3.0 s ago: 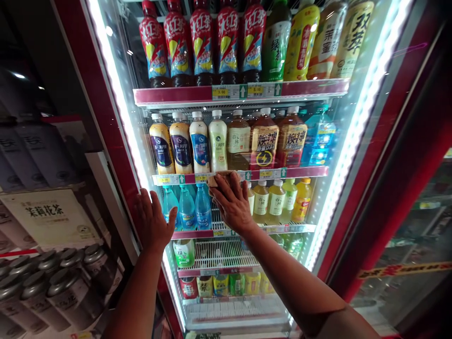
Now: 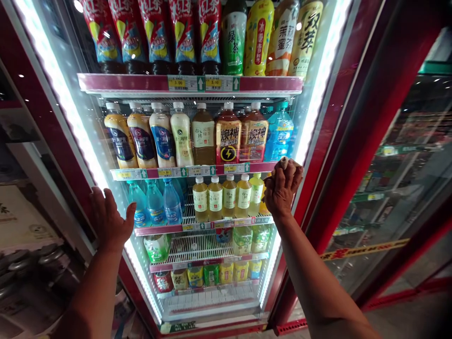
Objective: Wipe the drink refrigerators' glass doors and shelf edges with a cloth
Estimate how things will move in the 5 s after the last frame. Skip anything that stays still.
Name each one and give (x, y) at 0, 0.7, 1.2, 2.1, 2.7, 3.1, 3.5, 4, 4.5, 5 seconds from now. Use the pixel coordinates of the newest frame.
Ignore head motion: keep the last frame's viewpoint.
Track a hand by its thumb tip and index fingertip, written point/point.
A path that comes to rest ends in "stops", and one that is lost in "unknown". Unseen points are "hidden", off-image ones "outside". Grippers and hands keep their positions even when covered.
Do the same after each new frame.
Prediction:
small brownish cleaning cloth: (287, 172) (295, 160) (291, 158) (275, 157) (247, 165) (233, 161) (221, 164) (208, 166) (197, 165) (179, 165)
left hand: (137, 203)/(105, 188) (150, 209)/(109, 192) (151, 208)/(113, 196) (150, 206)/(118, 188) (149, 206)/(128, 188) (149, 208)/(128, 189) (149, 209)/(127, 190) (148, 211)/(128, 191) (147, 213)/(127, 193) (146, 214)/(129, 194)
right hand: (271, 181)/(276, 164) (277, 172)/(282, 153) (275, 169)/(278, 150) (260, 172)/(270, 152) (236, 176)/(235, 161) (226, 175)/(223, 159) (216, 179)/(208, 163) (203, 181)/(192, 166) (194, 180)/(179, 166) (179, 182)/(162, 167)

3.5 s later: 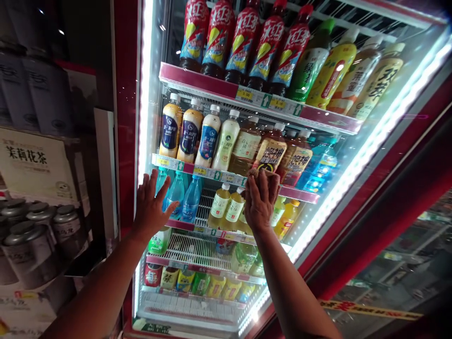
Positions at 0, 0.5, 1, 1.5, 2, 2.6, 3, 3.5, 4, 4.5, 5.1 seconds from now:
small brownish cleaning cloth: (263, 180) (250, 178) (241, 174) (225, 169) (208, 168) (190, 156) (177, 152) (160, 154) (159, 140) (166, 138) (182, 141)
left hand: (176, 201)/(169, 177) (175, 202)/(168, 179) (173, 204)/(168, 180) (172, 205)/(168, 181) (171, 206)/(167, 184) (170, 206)/(167, 184) (171, 206)/(167, 185) (167, 206)/(165, 187) (165, 204)/(165, 188) (165, 178)/(140, 151) (164, 179)/(142, 153)
right hand: (250, 192)/(253, 176) (238, 190)/(236, 174) (230, 187)/(227, 170) (216, 184)/(212, 167) (200, 181)/(194, 164) (186, 174)/(178, 155) (174, 172)/(161, 151) (156, 169)/(142, 151) (155, 163)/(136, 146) (165, 158)/(142, 140) (180, 164)/(163, 147)

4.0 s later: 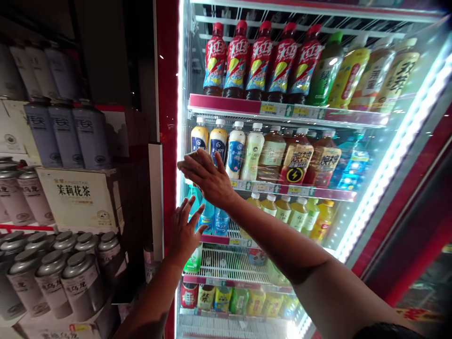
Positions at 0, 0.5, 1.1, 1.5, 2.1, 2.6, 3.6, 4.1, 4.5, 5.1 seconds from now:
small brownish cleaning cloth: (196, 161) (203, 159) (218, 160) (230, 163) (256, 164) (268, 167) (312, 177) (322, 179) (343, 182) (364, 186)
left hand: (205, 221)/(204, 206) (205, 197)/(184, 175) (203, 197)/(186, 176) (206, 197)/(201, 176) (207, 197)/(199, 176) (209, 197)/(198, 177) (222, 195)/(199, 175) (225, 196)/(210, 176) (223, 197)/(211, 176) (228, 197)/(211, 176)
right hand: (195, 183)/(178, 170) (203, 177)/(185, 164) (218, 181)/(204, 168) (228, 184)/(219, 167) (246, 183)/(246, 167) (260, 187)/(264, 169) (291, 192)/(304, 176) (301, 194)/(315, 178) (317, 193)/(341, 179) (337, 195)/(360, 180)

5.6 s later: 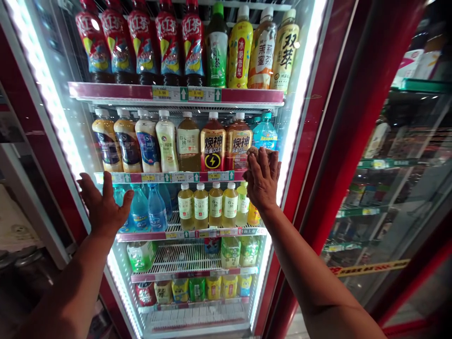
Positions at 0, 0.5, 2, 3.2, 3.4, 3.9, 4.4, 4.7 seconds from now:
small brownish cleaning cloth: (261, 158) (276, 158) (262, 141) (229, 141) (221, 133) (202, 145) (195, 139) (184, 148)
right hand: (248, 175)/(251, 156) (260, 170)/(268, 150) (252, 155)/(251, 134) (220, 156)/(215, 135) (213, 154)/(210, 130) (199, 161)/(189, 141) (191, 158)/(179, 137) (184, 162)/(169, 143)

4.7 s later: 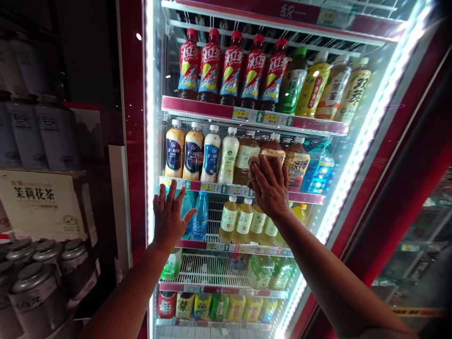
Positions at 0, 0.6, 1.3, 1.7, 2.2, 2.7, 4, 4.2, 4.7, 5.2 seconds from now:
small brownish cleaning cloth: (263, 167) (270, 155) (238, 158) (226, 156) (216, 159) (200, 162) (168, 155) (166, 157) (161, 146) (167, 143)
left hand: (195, 208)/(185, 187) (194, 209)/(183, 188) (194, 211)/(182, 189) (188, 212)/(181, 190) (180, 202)/(167, 178) (178, 203)/(164, 178) (180, 207)/(145, 179) (179, 207)/(148, 177) (176, 200)/(156, 173) (178, 185)/(154, 159)
right hand: (253, 178)/(255, 161) (251, 171)/(255, 151) (226, 175)/(223, 155) (217, 173)/(214, 153) (209, 174)/(203, 154) (193, 177)/(185, 160) (165, 176)/(151, 159) (163, 177)/(145, 160) (162, 167)/(143, 151) (167, 160)/(148, 145)

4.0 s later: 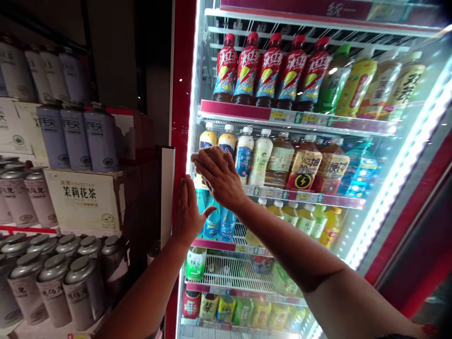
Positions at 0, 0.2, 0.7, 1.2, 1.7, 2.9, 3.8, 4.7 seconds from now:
small brownish cleaning cloth: (209, 157) (207, 159) (204, 148) (211, 145) (221, 142) (257, 152) (282, 164) (303, 163)
left hand: (218, 208)/(190, 180) (218, 208)/(193, 179) (215, 202)/(200, 175) (219, 187)/(199, 161) (221, 188)/(201, 163) (219, 189)/(201, 163) (218, 190)/(200, 165) (216, 191)/(197, 166)
right hand: (205, 178)/(194, 161) (204, 178)/(190, 162) (204, 168)/(189, 153) (209, 162)/(193, 147) (219, 164)/(206, 148) (251, 173)/(249, 153) (274, 182)/(275, 163) (292, 184)/(295, 166)

